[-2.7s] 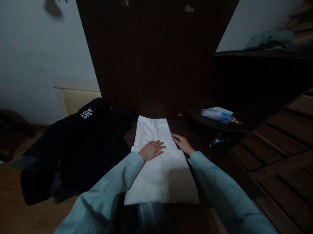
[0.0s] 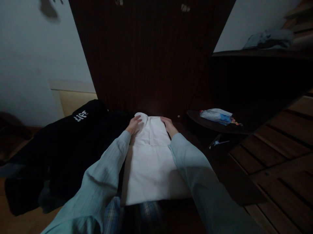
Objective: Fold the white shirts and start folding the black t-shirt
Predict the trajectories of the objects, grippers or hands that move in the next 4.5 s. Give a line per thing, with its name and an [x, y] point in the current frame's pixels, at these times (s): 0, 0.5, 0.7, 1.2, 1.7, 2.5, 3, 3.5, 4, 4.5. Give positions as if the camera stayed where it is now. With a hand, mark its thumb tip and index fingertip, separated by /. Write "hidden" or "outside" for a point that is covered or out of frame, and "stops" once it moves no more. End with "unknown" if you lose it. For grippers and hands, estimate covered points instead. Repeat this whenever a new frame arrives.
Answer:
white t-shirt: [153, 158] [156, 168] [156, 168] [156, 165] [156, 170] [157, 173] [157, 176] [156, 172] [158, 176] [158, 174]
left hand: [142, 121]/[140, 116] [138, 147]/[142, 138] [132, 166]/[141, 160] [137, 141]/[133, 144] [139, 182]/[142, 177] [136, 193]/[142, 187] [126, 207]/[143, 195] [135, 199]/[142, 191] [132, 174]/[133, 175] [133, 144]/[130, 142]
right hand: [159, 117]/[161, 117] [174, 148]/[172, 140] [178, 163]/[170, 155] [177, 141]/[174, 142] [186, 176]/[178, 171] [194, 190]/[183, 179] [195, 201]/[183, 193] [196, 194]/[182, 186] [195, 184]/[189, 181] [172, 142]/[173, 141]

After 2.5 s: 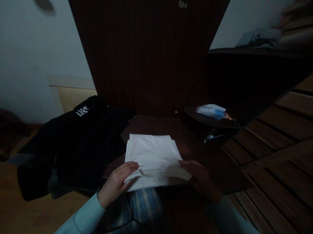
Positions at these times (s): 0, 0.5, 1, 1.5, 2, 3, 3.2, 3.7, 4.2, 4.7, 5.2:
white t-shirt: [154, 161] [154, 164] [154, 161] [155, 164] [155, 164] [154, 158] [155, 161] [162, 148] [147, 141] [147, 141] [150, 140]
left hand: [136, 177]/[141, 173] [127, 190]/[142, 180] [134, 183]/[141, 177] [132, 162]/[133, 163] [133, 137]/[129, 135] [136, 137]/[132, 132] [138, 140]/[134, 136] [134, 137]/[136, 147] [125, 135]/[124, 134] [125, 138]/[124, 141] [130, 145]/[128, 148]
right hand: [187, 175]/[178, 166] [188, 185]/[178, 178] [189, 179]/[177, 173] [188, 170]/[183, 168] [169, 135]/[170, 134] [170, 140]/[173, 142] [172, 145]/[175, 145] [155, 128]/[152, 129] [147, 142]/[143, 139] [166, 154]/[168, 157] [174, 148]/[174, 152]

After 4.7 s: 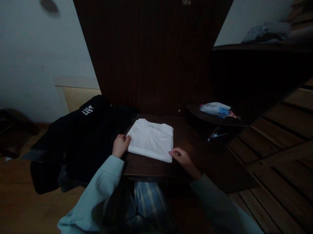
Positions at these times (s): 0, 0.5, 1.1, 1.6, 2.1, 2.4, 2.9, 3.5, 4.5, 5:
left hand: [129, 136]/[128, 139] [134, 144]/[132, 147] [132, 143]/[130, 147] [130, 142]/[129, 146] [132, 142]/[131, 145] [133, 148]/[132, 146] [136, 155]/[135, 146] [138, 154]/[137, 150] [135, 148]/[134, 152] [135, 149]/[132, 155]
right hand: [170, 152]/[172, 155] [177, 146]/[178, 150] [174, 149]/[175, 151] [172, 147]/[174, 154] [171, 146]/[175, 152] [174, 153]/[174, 155] [177, 150]/[176, 149] [176, 149]/[176, 150] [177, 151]/[177, 152] [179, 148]/[178, 150]

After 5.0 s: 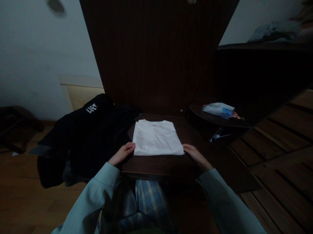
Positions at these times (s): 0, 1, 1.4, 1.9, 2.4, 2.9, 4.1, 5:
left hand: [137, 148]/[134, 153] [134, 145]/[134, 148] [137, 153]/[136, 153] [135, 149]/[130, 152] [136, 150]/[133, 151] [136, 144]/[134, 149] [140, 139]/[131, 140] [136, 137]/[130, 139]
right hand: [181, 148]/[180, 150] [183, 146]/[183, 148] [181, 154]/[181, 153] [185, 147]/[185, 149] [181, 149]/[184, 153] [182, 144]/[183, 150] [175, 143]/[179, 144] [177, 142]/[180, 144]

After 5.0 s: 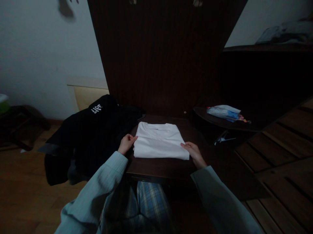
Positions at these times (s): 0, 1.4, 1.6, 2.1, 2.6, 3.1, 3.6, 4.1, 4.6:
left hand: [139, 138]/[133, 140] [136, 146]/[135, 142] [135, 147]/[134, 142] [139, 139]/[137, 138] [142, 130]/[140, 132] [139, 126]/[138, 129] unknown
right hand: [181, 144]/[183, 146] [184, 149]/[185, 154] [185, 148]/[185, 152] [182, 140]/[184, 145] [178, 136]/[179, 137] [178, 130]/[179, 133] [178, 129]/[176, 125] [174, 126]/[174, 126] [175, 128]/[174, 125]

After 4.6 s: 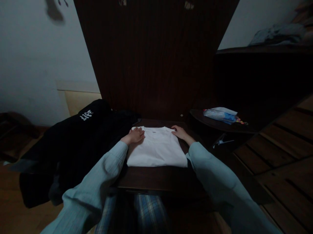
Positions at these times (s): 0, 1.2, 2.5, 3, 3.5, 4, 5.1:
left hand: [143, 136]/[144, 133] [142, 133]/[140, 128] [136, 154]/[136, 146] [132, 161]/[128, 162] [134, 162]/[128, 153] [135, 163]/[129, 158] [131, 158]/[129, 160]
right hand: [173, 133]/[171, 130] [165, 134]/[169, 129] [168, 156]/[169, 148] [185, 157]/[185, 161] [185, 156]/[185, 158] [185, 154]/[185, 157] [183, 155]/[185, 154]

